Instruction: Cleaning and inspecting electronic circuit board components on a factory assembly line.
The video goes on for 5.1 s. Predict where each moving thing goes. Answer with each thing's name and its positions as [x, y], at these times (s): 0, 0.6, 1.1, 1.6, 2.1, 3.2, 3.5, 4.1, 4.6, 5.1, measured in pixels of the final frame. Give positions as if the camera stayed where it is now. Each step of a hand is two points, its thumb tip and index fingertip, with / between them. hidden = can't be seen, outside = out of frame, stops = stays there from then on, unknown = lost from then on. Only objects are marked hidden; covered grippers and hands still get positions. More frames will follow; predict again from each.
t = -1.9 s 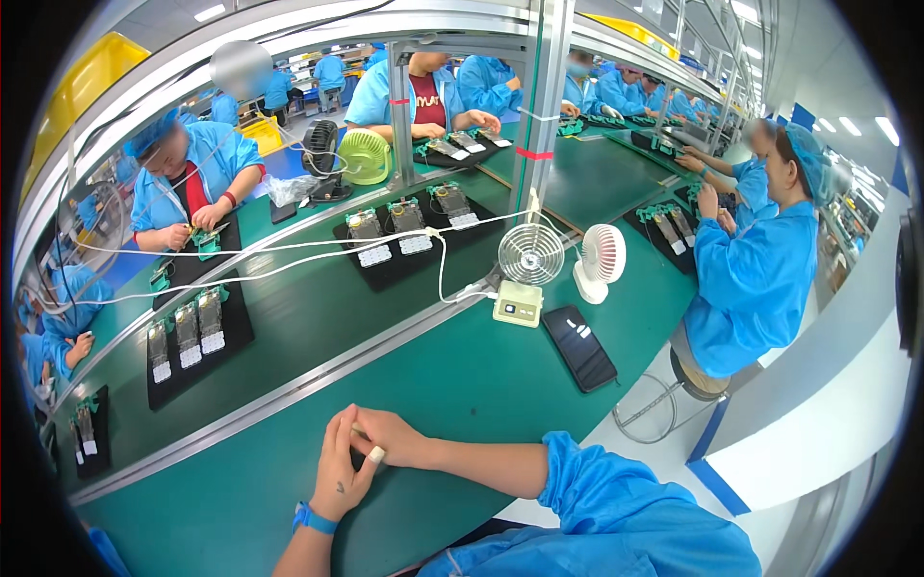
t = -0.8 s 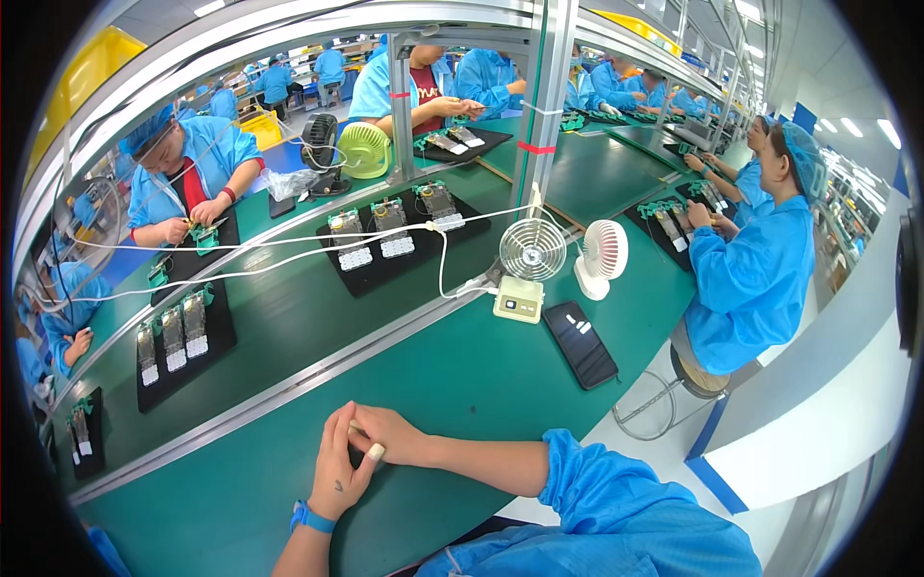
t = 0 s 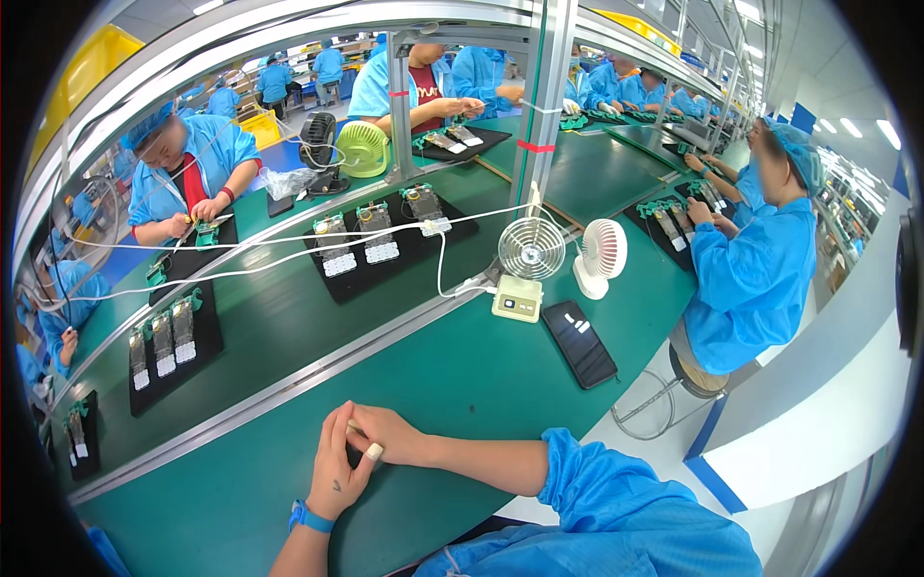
left hand: [373, 449]/[349, 405] [376, 447]/[351, 403] [375, 445]/[350, 402] [376, 445]/[353, 401] [379, 441]/[355, 397] [387, 432]/[364, 388] [391, 428]/[368, 386] stops
right hand: [348, 433]/[350, 423] [353, 432]/[354, 425] [353, 431]/[356, 424] [353, 430]/[355, 422] [355, 426]/[359, 418] [364, 416]/[364, 408] stops

